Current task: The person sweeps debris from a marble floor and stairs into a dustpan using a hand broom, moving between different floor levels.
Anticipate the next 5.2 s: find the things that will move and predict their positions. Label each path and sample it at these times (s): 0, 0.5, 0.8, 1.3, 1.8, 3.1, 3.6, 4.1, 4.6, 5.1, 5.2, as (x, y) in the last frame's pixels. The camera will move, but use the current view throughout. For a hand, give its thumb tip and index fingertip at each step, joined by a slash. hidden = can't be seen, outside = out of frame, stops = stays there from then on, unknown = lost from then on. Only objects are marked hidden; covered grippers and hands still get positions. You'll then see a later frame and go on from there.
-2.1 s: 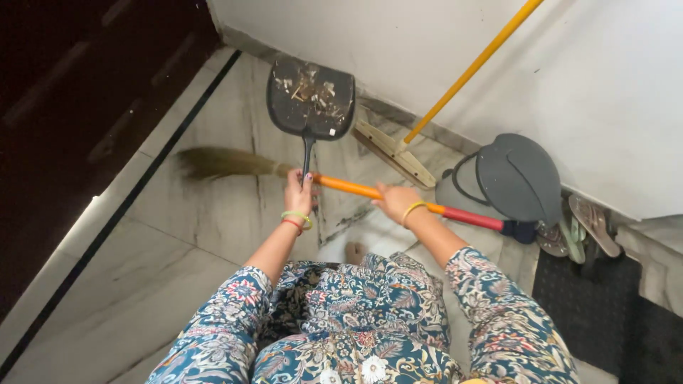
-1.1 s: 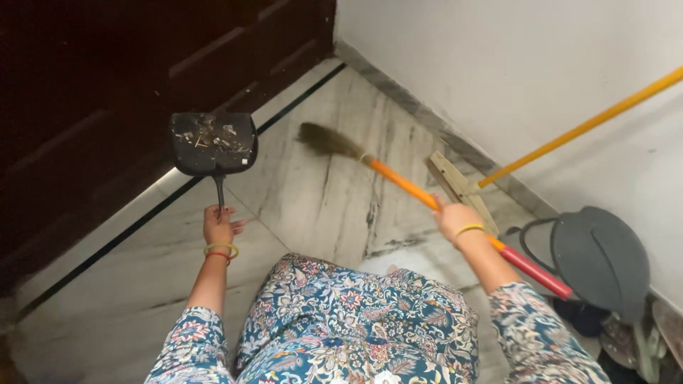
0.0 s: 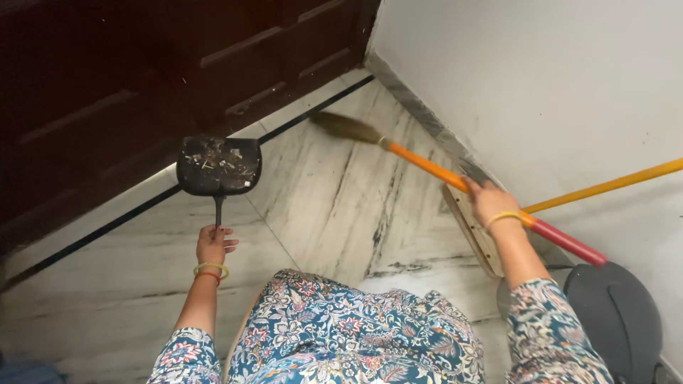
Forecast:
grass broom with orange and red handle: (427, 166) (362, 157) (371, 173) (388, 165) (401, 195) (423, 257) (412, 203) (436, 186) (416, 223) (433, 198) (421, 199)
black dustpan: (219, 170) (213, 181) (197, 178) (182, 187) (203, 196) (209, 192) (247, 197) (283, 196) (302, 166) (290, 185) (282, 184)
left hand: (221, 228)/(220, 227) (211, 240)/(211, 239) (201, 238)/(202, 236) (187, 244)/(187, 243) (189, 248)/(189, 247) (185, 242)/(185, 241) (222, 241)/(220, 240) (256, 225)/(253, 226) (278, 194)/(277, 196) (260, 215)/(259, 217) (253, 216)/(253, 219)
right hand: (475, 197)/(463, 177) (387, 173)/(384, 162) (407, 187)/(393, 174) (434, 185)/(421, 169) (439, 206)/(420, 194) (453, 282)/(442, 260) (443, 225)/(430, 209) (467, 220)/(465, 202) (455, 251)/(445, 231) (469, 238)/(468, 214) (453, 232)/(449, 210)

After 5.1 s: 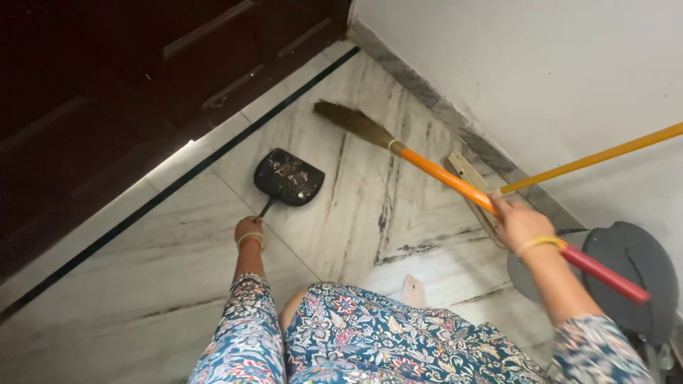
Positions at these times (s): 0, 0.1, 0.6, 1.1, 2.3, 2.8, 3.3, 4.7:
grass broom with orange and red handle: (450, 180) (436, 183) (466, 196) (454, 224) (472, 210) (415, 258) (412, 205) (404, 228)
black dustpan: (288, 179) (280, 179) (284, 180) (272, 196) (247, 226) (245, 232) (221, 253) (220, 239)
left hand: (260, 216)/(260, 218) (254, 219)/(253, 221) (256, 216)/(254, 218) (238, 234)/(237, 235) (212, 266)/(210, 267) (215, 273)/(216, 274) (190, 301)/(191, 301) (200, 288)/(200, 289)
right hand: (494, 220)/(490, 194) (475, 215)/(469, 192) (538, 240)/(523, 207) (507, 254)/(490, 223) (538, 253)/(525, 218) (480, 290)/(467, 252) (462, 229)/(442, 198) (482, 253)/(459, 215)

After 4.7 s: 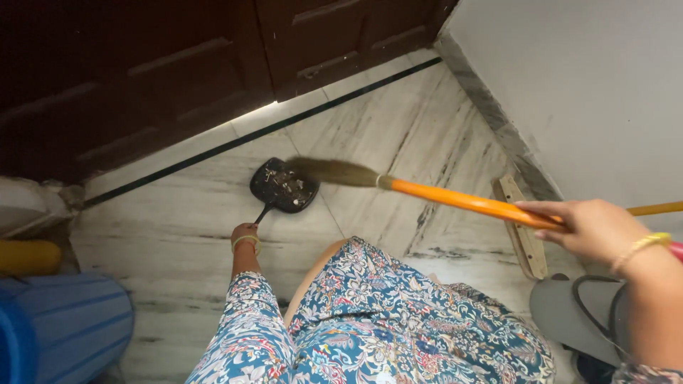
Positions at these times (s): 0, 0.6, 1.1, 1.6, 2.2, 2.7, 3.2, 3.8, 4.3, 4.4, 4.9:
grass broom with orange and red handle: (470, 203) (492, 197) (500, 221) (451, 247) (460, 240) stops
black dustpan: (284, 188) (254, 152) (315, 115) (431, 106) (588, 236) outside outside outside outside outside hidden
grey lidded dustbin: (587, 318) (587, 318) (587, 318) (587, 318) (587, 318) (619, 324) (651, 335) (659, 355) (679, 349) (673, 341) (630, 319)
left hand: (258, 222)/(256, 225) (236, 196)/(235, 198) (280, 164)/(278, 163) (360, 150)/(360, 147) (489, 215)/(485, 209) (570, 236)/(563, 230) (583, 231)/(576, 224) outside outside (663, 287)/outside (496, 200)/(497, 194)
right hand: (536, 237)/(522, 203) (571, 248)/(568, 214) (527, 270)/(539, 257) (477, 293)/(480, 286) (621, 331)/(663, 341) (618, 324)/(665, 328) outside outside outside outside (650, 352)/(621, 341)

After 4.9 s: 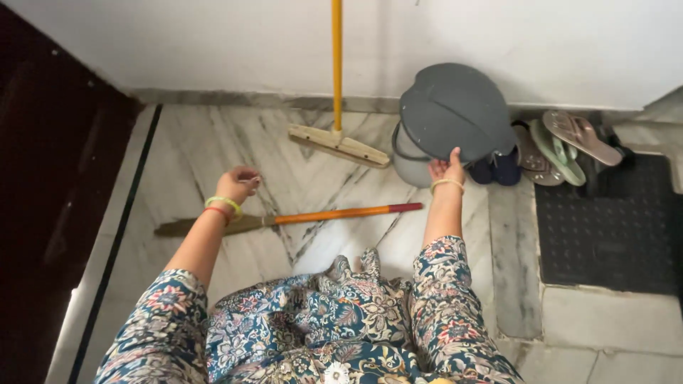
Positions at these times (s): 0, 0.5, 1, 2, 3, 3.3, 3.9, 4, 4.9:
grass broom with orange and red handle: (296, 218) (296, 218) (296, 218) (287, 215) (207, 212) (194, 175) (89, 212) (79, 171) hidden
grey lidded dustbin: (450, 122) (441, 116) (395, 147) (220, 92) stops
left hand: (257, 179)/(255, 172) (231, 211)/(232, 206) (219, 224)/(222, 220) (193, 249)/(192, 244) outside outside outside outside unknown
right hand: (459, 143)/(446, 153) (450, 141)/(442, 145) (422, 160)/(426, 161) (316, 218)/(314, 206) (278, 195)/(283, 192) (271, 192)/(286, 186) (192, 203)/(198, 204) (166, 186)/(198, 185) unknown

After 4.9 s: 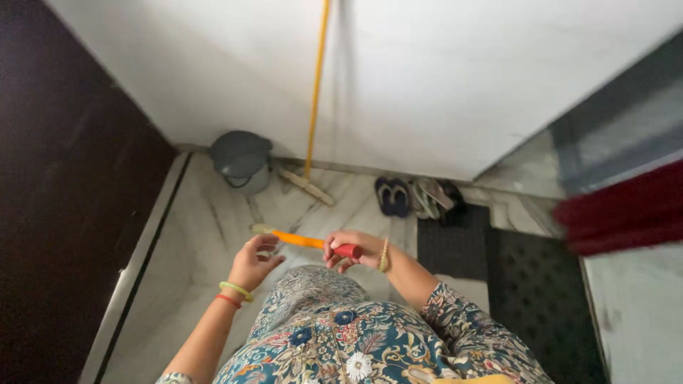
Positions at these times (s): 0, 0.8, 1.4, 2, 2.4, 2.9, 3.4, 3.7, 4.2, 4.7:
grass broom with orange and red handle: (301, 241) outside outside outside outside outside outside outside outside outside
left hand: (282, 258)/(276, 239) (585, 366)/(577, 347) outside outside outside outside outside outside outside outside
right hand: (335, 244)/(329, 252) outside outside outside outside outside outside outside outside outside

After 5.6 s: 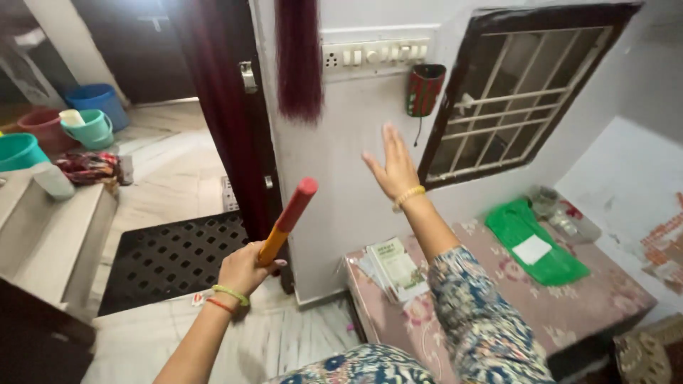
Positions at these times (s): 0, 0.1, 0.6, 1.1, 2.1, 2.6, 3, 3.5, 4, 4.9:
grass broom with orange and red handle: (269, 252) (265, 243) (209, 207) (121, 214) outside outside outside outside outside outside
left hand: (285, 269)/(274, 256) (280, 247)/(269, 238) (224, 216)/(219, 211) (122, 217)/(123, 209) outside outside outside outside outside outside
right hand: (366, 157)/(388, 126) (363, 119)/(391, 89) (311, 139)/(328, 112) (127, 184)/(116, 195) (9, 133)/outside outside outside outside outside outside

